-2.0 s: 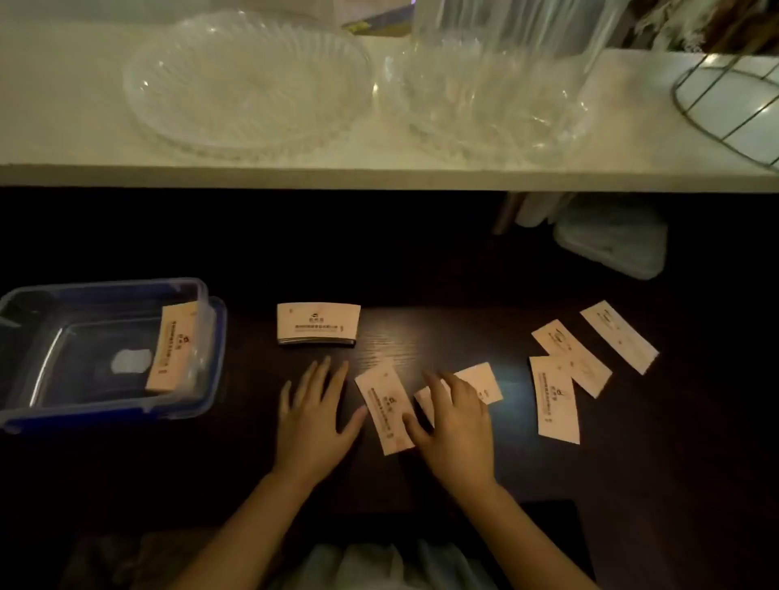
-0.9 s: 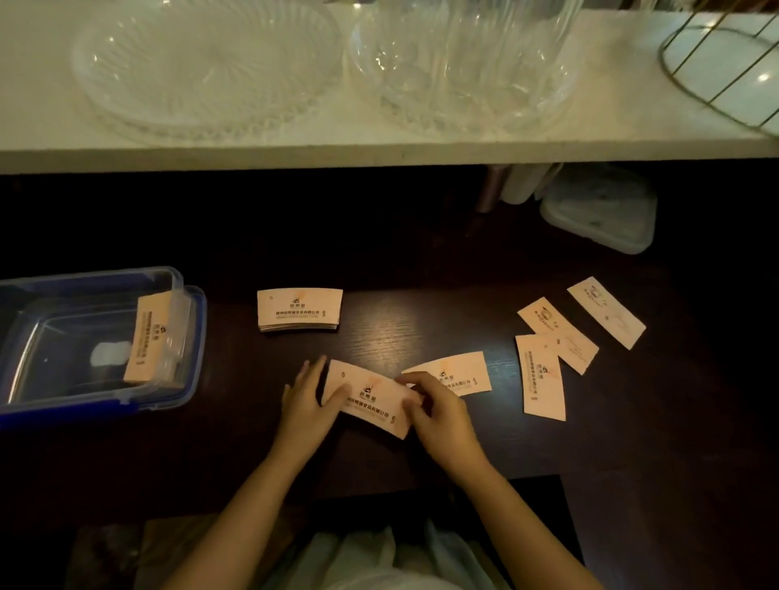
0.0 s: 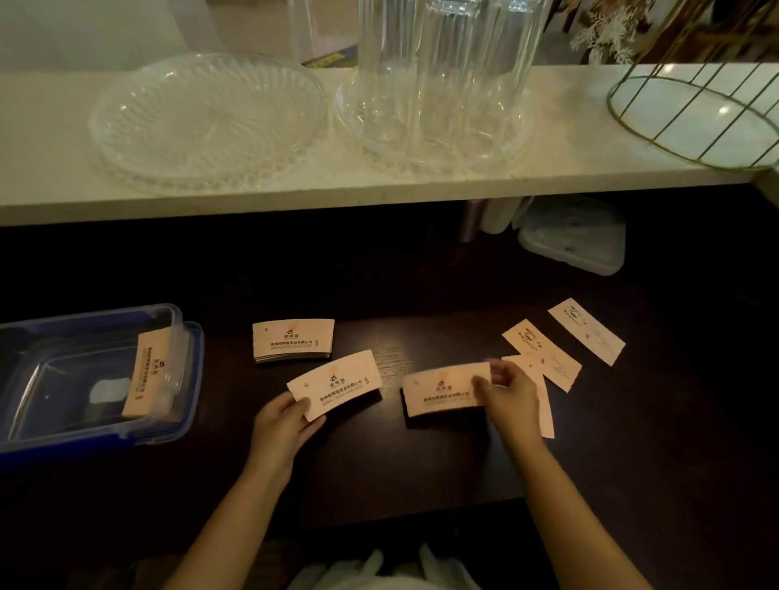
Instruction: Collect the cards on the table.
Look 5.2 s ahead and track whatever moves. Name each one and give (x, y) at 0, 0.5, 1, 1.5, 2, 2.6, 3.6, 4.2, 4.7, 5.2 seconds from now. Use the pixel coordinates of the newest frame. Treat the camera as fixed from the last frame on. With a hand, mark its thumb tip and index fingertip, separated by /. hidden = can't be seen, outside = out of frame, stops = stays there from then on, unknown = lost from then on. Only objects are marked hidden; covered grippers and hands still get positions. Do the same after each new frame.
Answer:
pink printed card: (335, 384) (387, 362) (372, 364) (433, 314) (426, 281) (409, 301) (451, 305) (431, 305) (419, 321) (400, 319)
pink printed card: (447, 388) (403, 391) (386, 387) (437, 339) (432, 291) (416, 308) (450, 325) (438, 311) (425, 327) (408, 325)
pink printed card: (536, 397) (536, 397) (525, 388) (505, 351) (436, 320) (422, 334) (447, 340) (442, 321) (429, 335) (412, 334)
pink printed card: (543, 354) (543, 354) (543, 354) (543, 354) (543, 354) (544, 344) (517, 348) (453, 345) (441, 360) (427, 355)
pink printed card: (587, 331) (587, 331) (587, 331) (587, 331) (587, 331) (587, 331) (587, 331) (582, 330) (571, 333) (504, 325)
left hand: (307, 400)/(311, 386) (368, 393)/(369, 380) (354, 395)/(358, 383) (417, 345)/(425, 336) (408, 322)/(409, 307) (395, 338)/(396, 327) (434, 338)/(437, 326) (421, 344)/(415, 329) (408, 361)/(405, 347) (395, 356)/(391, 341)
right hand: (476, 378)/(483, 361) (441, 385)/(451, 380) (513, 415)/(554, 413) (537, 354)/(535, 330) (517, 331)/(529, 292) (557, 382)/(554, 351) (550, 351)/(547, 341) (595, 368)/(609, 321) (602, 373)/(594, 341) (538, 328)/(540, 317)

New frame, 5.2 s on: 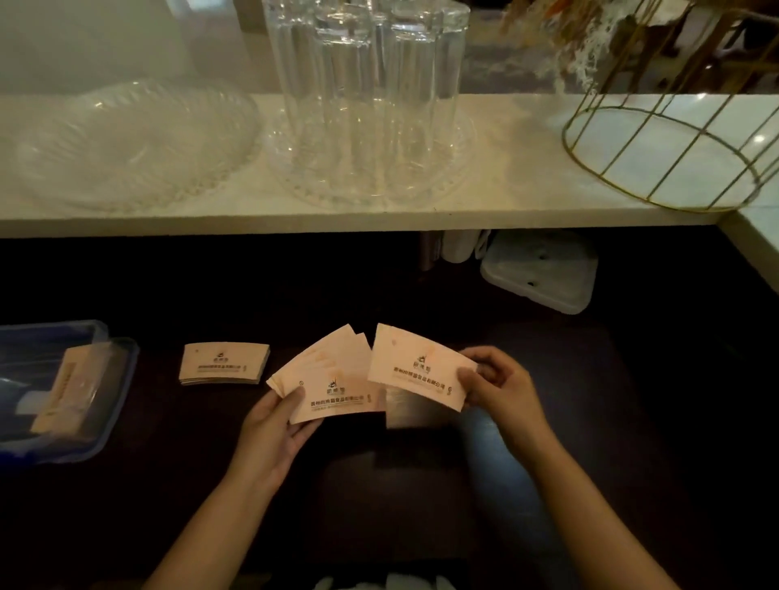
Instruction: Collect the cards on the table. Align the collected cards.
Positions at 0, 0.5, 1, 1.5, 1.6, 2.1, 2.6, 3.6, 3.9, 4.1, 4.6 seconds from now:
pink printed card: (312, 353) (242, 353) hidden hidden hidden hidden hidden hidden hidden hidden hidden
pink printed card: (323, 359) (255, 356) hidden hidden hidden hidden hidden hidden hidden hidden hidden
pink printed card: (329, 369) (258, 361) hidden hidden hidden hidden hidden hidden hidden hidden hidden
pink printed card: (337, 393) (247, 370) hidden hidden hidden hidden hidden hidden hidden hidden hidden
pink printed card: (421, 366) (266, 408) (194, 375) (223, 375) (225, 376) (226, 387) hidden hidden hidden hidden hidden
stack of pink cards: (224, 362) (224, 362) hidden hidden hidden (229, 355) (274, 372) (304, 398) (303, 404) (304, 409) (269, 391)
left hand: (303, 391)/(303, 374) (229, 404)/(235, 384) (169, 368)/(167, 359) (197, 366)/(184, 353) (200, 367)/(177, 350) (203, 383)/(190, 350) (251, 393)/(243, 340) (274, 422)/(272, 363) (270, 419)/(276, 378) (270, 427)/(274, 385) (254, 381)/(245, 360)
right hand: (456, 373)/(455, 361) (309, 394)/(320, 342) (230, 366)/(233, 351) (252, 367)/(259, 362) (255, 367)/(260, 363) (257, 375)/(273, 325) (305, 392)/(297, 335) (330, 421)/(334, 374) (329, 422)/(329, 390) (329, 426)/(329, 394) (273, 417)/(285, 405)

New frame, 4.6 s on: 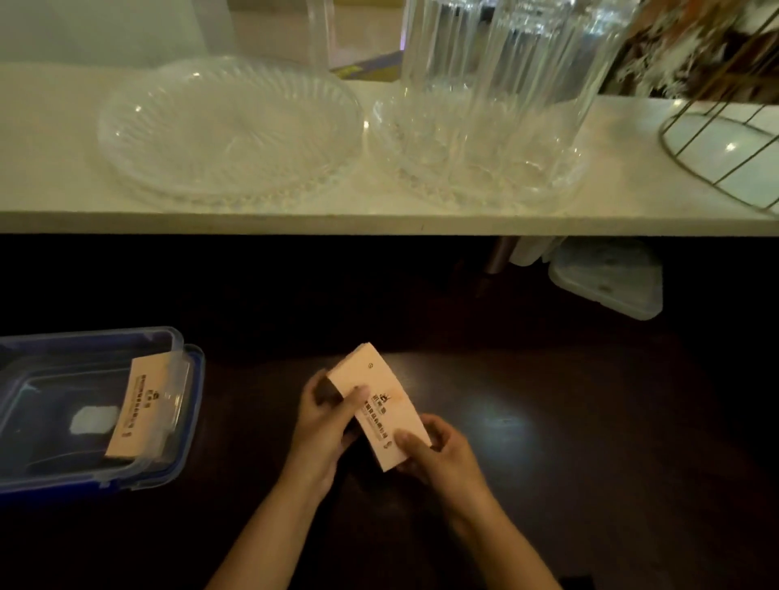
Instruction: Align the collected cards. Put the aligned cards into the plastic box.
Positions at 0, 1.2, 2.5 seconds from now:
stack of pink cards: (380, 405) (189, 413) (116, 411)
left hand: (369, 395)/(348, 371) (161, 413)/(155, 397) (97, 405)/(110, 398)
right hand: (392, 434)/(398, 420) (193, 397)/(199, 394) (116, 441)/(133, 412)

